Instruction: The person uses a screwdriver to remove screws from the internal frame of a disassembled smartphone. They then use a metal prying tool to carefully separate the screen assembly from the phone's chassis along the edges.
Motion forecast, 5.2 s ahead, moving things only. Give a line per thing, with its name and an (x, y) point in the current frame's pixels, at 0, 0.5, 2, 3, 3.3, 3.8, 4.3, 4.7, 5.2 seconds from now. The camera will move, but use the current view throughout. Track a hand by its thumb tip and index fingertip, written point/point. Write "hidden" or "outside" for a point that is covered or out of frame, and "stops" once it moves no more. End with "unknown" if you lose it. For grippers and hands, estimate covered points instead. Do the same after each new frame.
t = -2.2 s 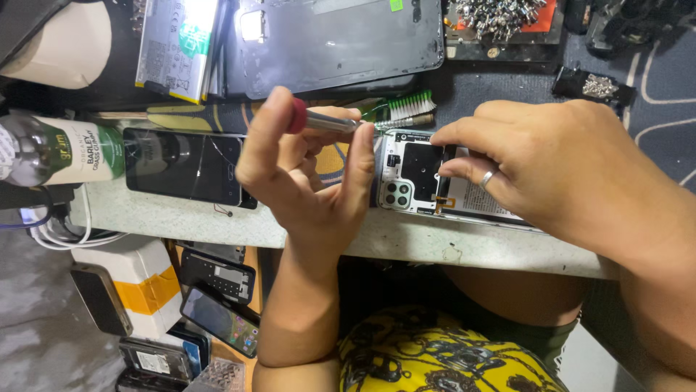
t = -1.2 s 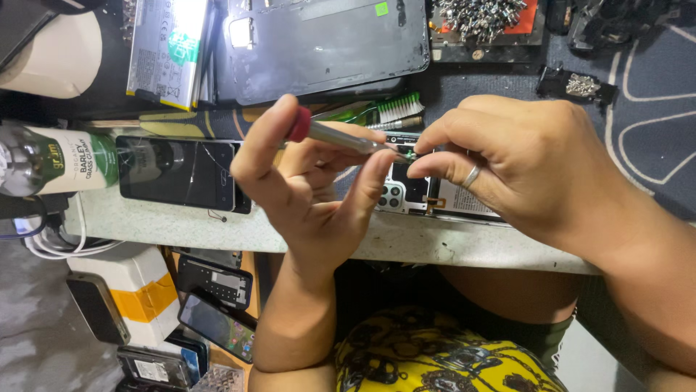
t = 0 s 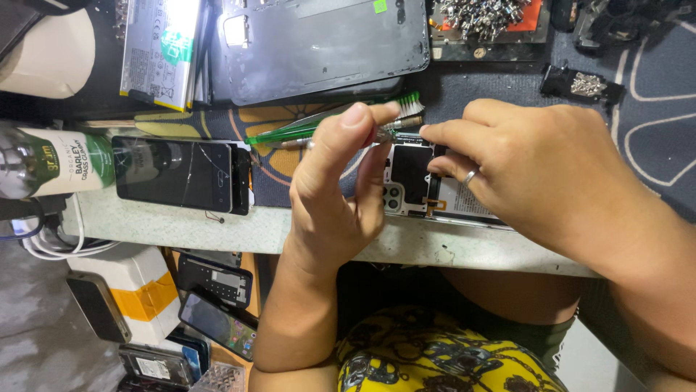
silver screwdriver with red cap: (378, 134) (387, 140) (365, 136) (325, 135) (320, 138) (340, 144) (397, 147) (415, 146) (426, 142)
left hand: (382, 142)/(355, 119) (398, 136)/(372, 114) (383, 132)/(331, 111) (364, 140)/(267, 119) (362, 143)/(263, 121) (377, 149)/(285, 125) (408, 156)/(372, 131) (419, 151)/(396, 128) (449, 144)/(467, 118)
right hand: (438, 169)/(435, 138) (439, 172)/(430, 141) (440, 176)/(436, 136) (437, 166)/(436, 140) (435, 163)/(436, 149) (432, 156)/(417, 137) (453, 149)/(455, 134) (451, 148)/(456, 133) (457, 147)/(474, 133)

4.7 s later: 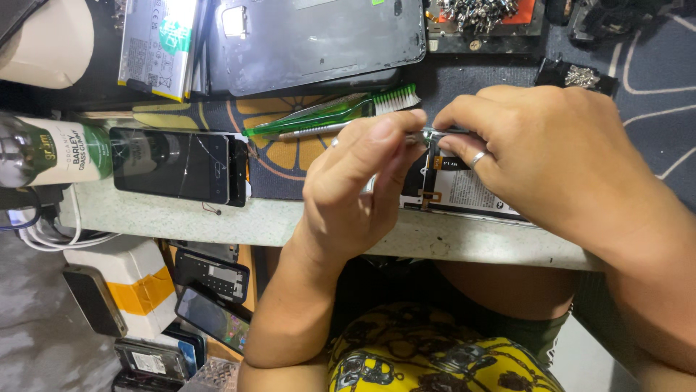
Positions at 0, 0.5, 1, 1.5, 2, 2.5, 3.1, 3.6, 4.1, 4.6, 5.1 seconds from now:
silver screwdriver with red cap: (411, 137) (421, 132) (434, 126) (437, 128) hidden hidden (397, 111) (386, 104) (379, 106) (347, 101) (296, 87)
opened white smartphone with exposed battery: (454, 176) (461, 172) (460, 174) (457, 172) (456, 173) (455, 176) (455, 174) (460, 170) (455, 170) (470, 173) (465, 191)
left hand: (415, 144)/(392, 117) (445, 136)/(462, 106) (449, 141)/(438, 82) (442, 145)/(434, 97) (451, 155)/(450, 100) (430, 144)/(437, 100) (423, 123)/(378, 63) (418, 119)/(339, 63) (416, 115)/(339, 63) (379, 98)/(293, 84) (330, 84)/(219, 82)
right hand: (447, 142)/(452, 126) (453, 141)/(471, 127) (458, 141)/(471, 126) (452, 143)/(466, 123) (459, 149)/(483, 140) (449, 153)/(479, 135) (443, 154)/(454, 132) (445, 146)/(448, 129) (434, 134)/(440, 121) (568, 84)/(588, 83) (427, 197)/(438, 136)

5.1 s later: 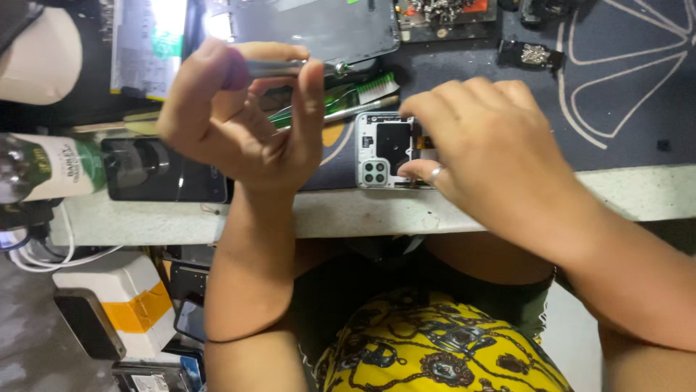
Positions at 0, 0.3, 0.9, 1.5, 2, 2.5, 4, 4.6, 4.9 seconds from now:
silver screwdriver with red cap: (277, 69) (270, 67) (255, 61) (260, 70) (334, 76) (336, 59) (365, 72) (366, 62) (365, 58)
opened white smartphone with exposed battery: (440, 152) (431, 169) (483, 150) (446, 155) (444, 146) (442, 145) (443, 140) (437, 131) (437, 131)
left hand: (308, 67)/(207, 64) (305, 60)/(203, 60) (294, 58)/(178, 56) (300, 65)/(183, 62) (357, 81)/(301, 33) (366, 91)/(351, 38) (376, 98)/(387, 50) (364, 96)/(370, 60) (375, 95)/(365, 53)
right hand: (408, 173)/(411, 112) (391, 176)/(383, 100) (529, 184)/(583, 108) (487, 209)/(530, 150) (421, 124)/(430, 83) (402, 136)/(402, 109) (404, 135)/(421, 106) (410, 108)/(405, 96) (412, 102)/(402, 91)

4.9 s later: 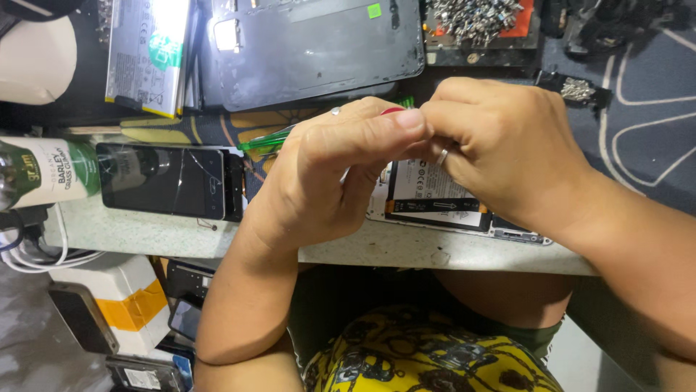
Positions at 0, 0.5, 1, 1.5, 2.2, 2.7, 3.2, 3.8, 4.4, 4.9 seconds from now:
silver screwdriver with red cap: (395, 112) (385, 117) (382, 115) (377, 110) (379, 111) (376, 107) (373, 136) (362, 131) (360, 128) (359, 106)
left hand: (399, 142)/(398, 119) (417, 150)/(407, 117) (410, 148)/(407, 114) (389, 141)/(387, 117) (385, 145)/(381, 119) (396, 153)/(388, 114) (391, 140)/(364, 99) (390, 144)/(344, 84) (378, 126)/(349, 96) (369, 130)/(362, 103)
right hand: (434, 140)/(425, 130) (418, 159)/(423, 143) (419, 159)/(416, 139) (422, 165)/(417, 139) (421, 167)/(416, 138) (420, 171)/(418, 141) (417, 169)/(418, 144) (407, 162)/(409, 144) (417, 171)/(409, 143) (418, 171)/(410, 143)

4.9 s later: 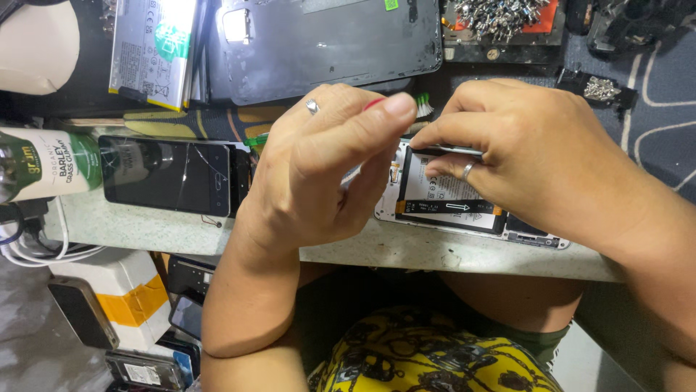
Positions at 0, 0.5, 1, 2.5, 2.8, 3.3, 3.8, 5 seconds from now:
silver screwdriver with red cap: (377, 105) (373, 97) (386, 111) hidden (396, 137) (395, 133) (394, 129) (377, 130)
left hand: (384, 129)/(386, 103) (391, 124)/(382, 97) (391, 134)/(398, 114) (386, 140)/(394, 119) (398, 141)/(392, 112) (421, 138)/(415, 107) (403, 135)/(388, 101) (406, 136)/(351, 78)
right hand: (430, 172)/(423, 143) (432, 173)/(425, 144) (431, 172)/(423, 143) (438, 170)/(442, 146) (436, 174)/(440, 146) (437, 172)/(440, 140) (436, 169)/(441, 143) (431, 162)/(408, 137)

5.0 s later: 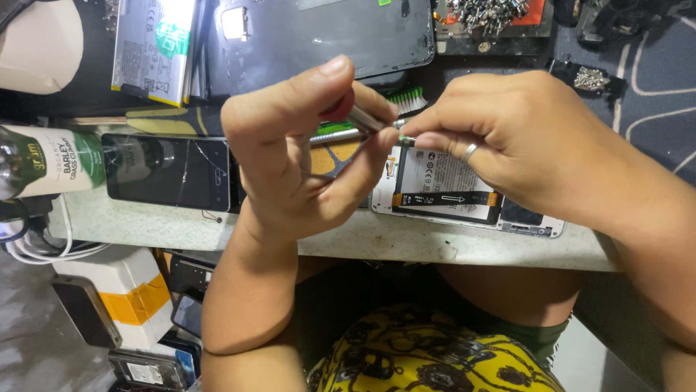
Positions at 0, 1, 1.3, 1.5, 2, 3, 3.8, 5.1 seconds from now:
silver screwdriver with red cap: (364, 120) (367, 141) (368, 146) (385, 165) (382, 162) (387, 163) (351, 155) (333, 219)
opened white smartphone with exposed battery: (468, 188) (460, 184) (462, 185) (463, 188) (468, 191) (466, 187) (466, 188) (449, 179)
left hand: (395, 127)/(335, 67) (395, 158)/(389, 128) (395, 155)/(363, 114) (404, 161)/(376, 141) (403, 163)/(363, 136) (395, 156)/(371, 138) (382, 157)/(293, 136) (352, 212)/(302, 218)
right hand: (423, 155)/(400, 131) (422, 167)/(423, 140) (423, 163)/(408, 137) (422, 166)/(407, 138) (425, 169)/(406, 144) (423, 163)/(406, 140) (419, 164)/(419, 146) (418, 216)/(383, 141)

